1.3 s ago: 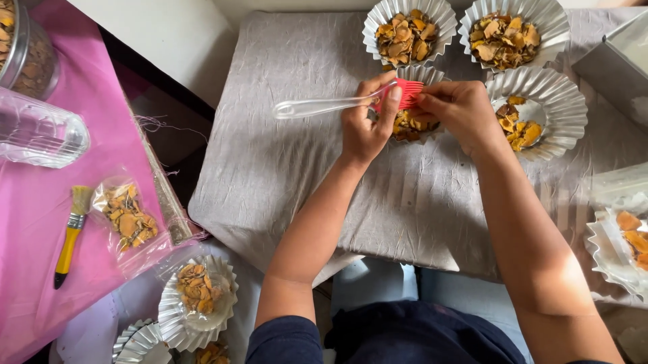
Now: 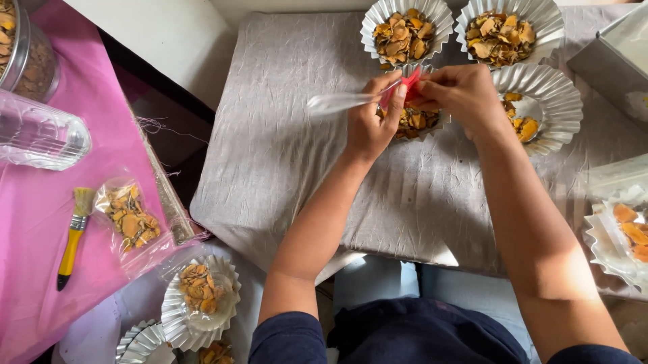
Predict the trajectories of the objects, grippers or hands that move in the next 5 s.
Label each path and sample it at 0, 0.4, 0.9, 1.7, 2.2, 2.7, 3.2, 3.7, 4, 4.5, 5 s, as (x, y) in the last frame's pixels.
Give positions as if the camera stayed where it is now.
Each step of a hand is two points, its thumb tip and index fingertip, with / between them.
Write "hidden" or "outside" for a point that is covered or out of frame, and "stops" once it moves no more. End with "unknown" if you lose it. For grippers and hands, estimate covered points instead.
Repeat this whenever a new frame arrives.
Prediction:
red silicone brush with clear handle: (362, 98) (344, 93) (344, 92) (341, 105) (340, 100) (353, 97) (335, 100) (330, 100) (355, 96) (338, 96) (337, 98)
dried turmeric slice: hidden hidden hidden hidden hidden hidden hidden hidden (415, 93) (472, 85) hidden
left hand: (402, 92)/(401, 74) (383, 84)/(379, 67) (384, 84)/(380, 66) (380, 87)/(375, 68) (380, 81)/(374, 64) (389, 88)/(386, 74) (372, 84)/(366, 65) (370, 81)/(362, 63) (398, 90)/(394, 75) (378, 83)/(376, 67) (378, 81)/(373, 66)
right hand: (417, 87)/(416, 88) (484, 97)/(487, 97) (413, 100)/(422, 113) (482, 114)/(494, 103) (389, 121)/(397, 110) (424, 76)/(412, 80) (447, 103)/(441, 89) (396, 108)/(402, 101) (410, 92)/(414, 85) (477, 92)/(479, 80) (419, 109)/(415, 103)

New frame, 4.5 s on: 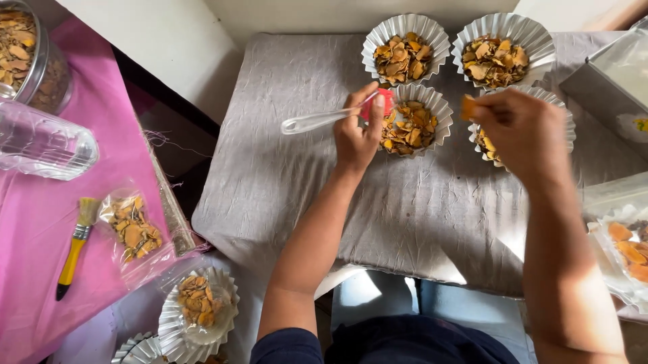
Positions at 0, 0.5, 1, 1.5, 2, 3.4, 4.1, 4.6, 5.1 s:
dried turmeric slice: hidden hidden hidden hidden hidden hidden (397, 117) (489, 108) hidden
right hand: (474, 113)/(476, 102) (418, 127)/(414, 121) (408, 116)/(413, 117) (495, 105)/(498, 118) (419, 147)/(416, 139) (407, 137)/(402, 115) (405, 124)/(402, 114) (488, 119)/(491, 103) (401, 158)/(409, 146)

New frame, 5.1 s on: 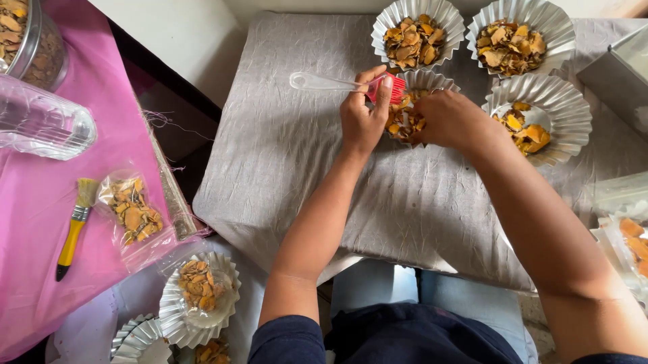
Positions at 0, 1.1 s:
right hand: (410, 143)/(418, 131) (530, 116)/(528, 137)

